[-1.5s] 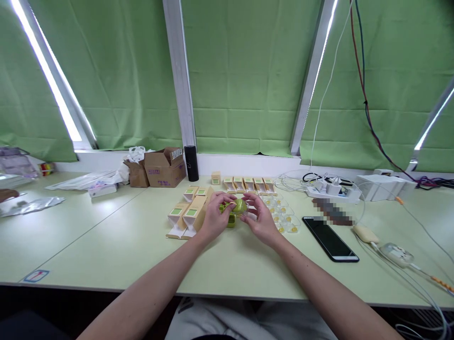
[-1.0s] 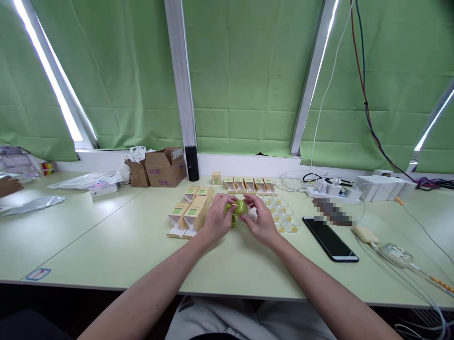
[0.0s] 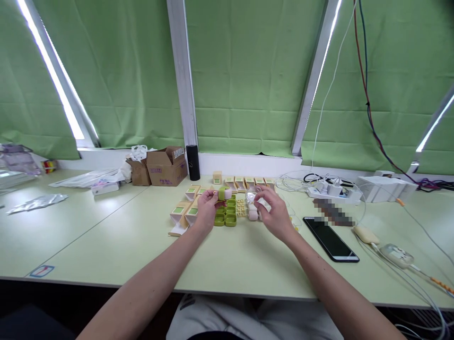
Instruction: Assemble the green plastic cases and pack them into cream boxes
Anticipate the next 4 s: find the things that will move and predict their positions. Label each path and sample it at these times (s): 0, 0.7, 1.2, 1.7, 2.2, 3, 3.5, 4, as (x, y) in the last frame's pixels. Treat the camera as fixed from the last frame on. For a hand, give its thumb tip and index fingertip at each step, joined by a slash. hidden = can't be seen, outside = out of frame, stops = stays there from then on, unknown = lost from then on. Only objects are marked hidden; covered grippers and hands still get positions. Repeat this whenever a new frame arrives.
green plastic case base: (222, 195) (224, 196) (224, 197) (225, 196) (225, 196) (233, 202) (244, 199) (245, 199)
clear plastic lid with yellow sticker: (253, 197) (281, 229) (298, 240) stops
white plastic insert: (228, 194) (230, 195) (231, 196) (231, 195) (231, 195) (239, 203) hidden hidden
left hand: (222, 191)/(216, 195) (223, 191)/(219, 195) (224, 192)/(220, 196) (224, 192)/(220, 196) (225, 194)/(220, 198) (231, 197)/(228, 204) (227, 192)/(226, 204) (230, 193)/(226, 200)
right hand: (257, 202)/(255, 204) (281, 226)/(279, 227) (309, 240)/(305, 242) (307, 241)/(305, 241) (276, 207)/(271, 202) (239, 209)/(238, 198) (250, 198)/(248, 201) (250, 197)/(250, 199)

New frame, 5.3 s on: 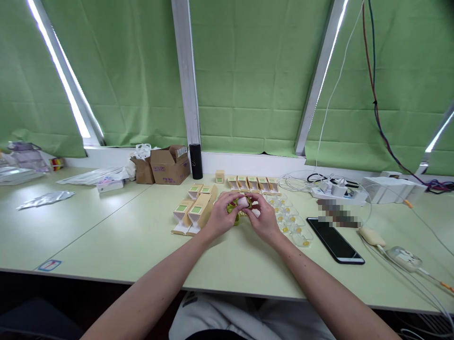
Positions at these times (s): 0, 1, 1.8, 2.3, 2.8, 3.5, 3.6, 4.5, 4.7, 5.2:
green plastic case base: (245, 202) (245, 199) (247, 201) hidden hidden (246, 204) (246, 204) (246, 202) (246, 201) (256, 192)
white plastic insert: (242, 202) (241, 201) (244, 204) (244, 204) (246, 205) (242, 203) (242, 202) (241, 200) (237, 196) (219, 188)
left hand: (244, 204)/(246, 197) (240, 204)/(244, 196) (243, 209)/(250, 197) (243, 208)/(251, 199) (243, 208)/(250, 201) (237, 206)/(246, 198) (238, 207)/(246, 198) (237, 205)/(244, 197) (235, 200)/(239, 193) (215, 185)/(218, 187)
right hand: (245, 208)/(246, 196) (248, 204)/(246, 195) (248, 204)/(244, 199) (248, 205)/(244, 198) (248, 205)/(242, 201) (244, 211)/(242, 197) (245, 212)/(242, 195) (245, 209)/(242, 196) (248, 208)/(245, 195) (255, 197)/(257, 188)

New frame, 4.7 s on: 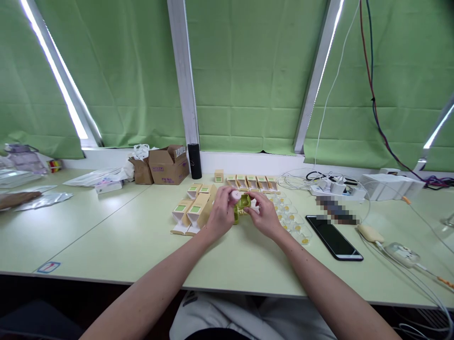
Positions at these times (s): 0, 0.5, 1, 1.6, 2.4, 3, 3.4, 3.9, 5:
green plastic case base: (245, 200) (254, 191) (269, 183) (270, 182) (268, 182) (256, 191) (245, 198) (242, 195) (246, 200)
white plastic insert: (236, 195) (218, 187) (242, 199) (267, 218) (267, 221) hidden hidden hidden hidden
left hand: (233, 199)/(237, 192) (214, 185)/(217, 187) (245, 201)/(244, 195) (271, 224)/(267, 222) (271, 226)/(267, 220) (240, 198)/(242, 190) (238, 205)/(242, 194) (238, 200)/(239, 192) (242, 202)/(240, 196)
right hand: (247, 207)/(244, 194) (254, 196)/(256, 187) (268, 186)/(269, 180) (269, 185)/(271, 179) (267, 186)/(269, 180) (255, 197)/(257, 185) (246, 205)/(249, 193) (245, 207)/(249, 191) (247, 208)/(249, 195)

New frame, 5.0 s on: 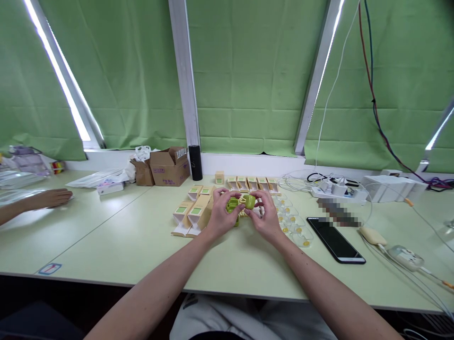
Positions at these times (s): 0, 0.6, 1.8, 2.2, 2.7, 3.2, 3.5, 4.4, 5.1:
left hand: (243, 204)/(241, 197) (241, 204)/(243, 201) (239, 206)/(241, 207) (241, 206)/(241, 193) (243, 209)/(246, 195) (243, 208)/(243, 198) (243, 210)/(246, 200) stops
right hand: (248, 210)/(250, 196) (247, 210)/(248, 196) (244, 211)/(244, 198) (248, 205)/(245, 193) (249, 210)/(245, 194) (252, 206)/(247, 200) (252, 205)/(245, 205) (253, 205)/(248, 208) (252, 204)/(249, 209)

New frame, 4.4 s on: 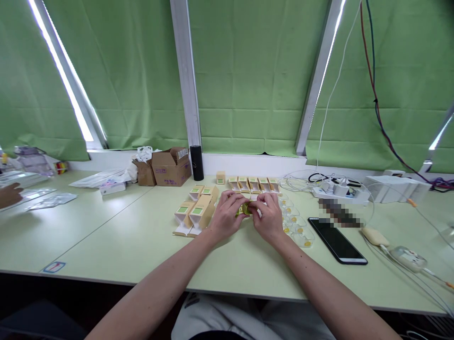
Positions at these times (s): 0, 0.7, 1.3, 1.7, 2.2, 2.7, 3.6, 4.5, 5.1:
green plastic case base: (244, 207) (244, 206) (245, 205) (245, 205) (245, 205) (242, 201) (234, 193) (235, 194) (231, 187)
small pale yellow plastic part: hidden hidden hidden hidden hidden (248, 207) (247, 219) stops
left hand: (245, 211)/(250, 203) (243, 210)/(249, 201) (242, 209)/(248, 200) (242, 209)/(248, 200) (240, 208)/(247, 200) (238, 206)/(241, 194) (235, 198)/(233, 186) (236, 199)/(233, 187) (230, 189)/(227, 188)
right hand: (254, 205)/(249, 208) (253, 204)/(250, 209) (253, 205)/(250, 209) (252, 205)/(250, 209) (252, 205)/(250, 209) (252, 205)/(249, 208) (252, 219)/(248, 222) (250, 220)/(247, 222) (253, 208)/(250, 211)

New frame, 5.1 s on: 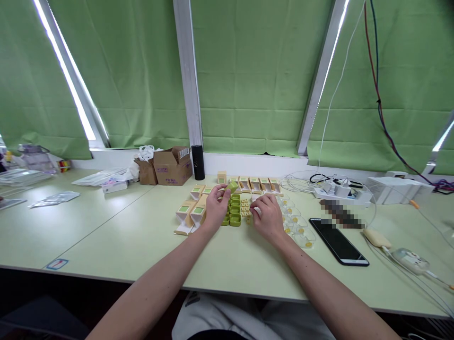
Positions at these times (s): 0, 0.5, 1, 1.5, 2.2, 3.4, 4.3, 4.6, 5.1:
green plastic case base: (232, 187) (225, 188) (228, 178) (236, 216) (236, 229) stops
left hand: (231, 189)/(228, 187) (220, 184)/(225, 191) (229, 184)/(225, 189) (235, 223)/(235, 227) (237, 235)/(234, 237) (218, 203)/(218, 204) (224, 185)/(224, 173) stops

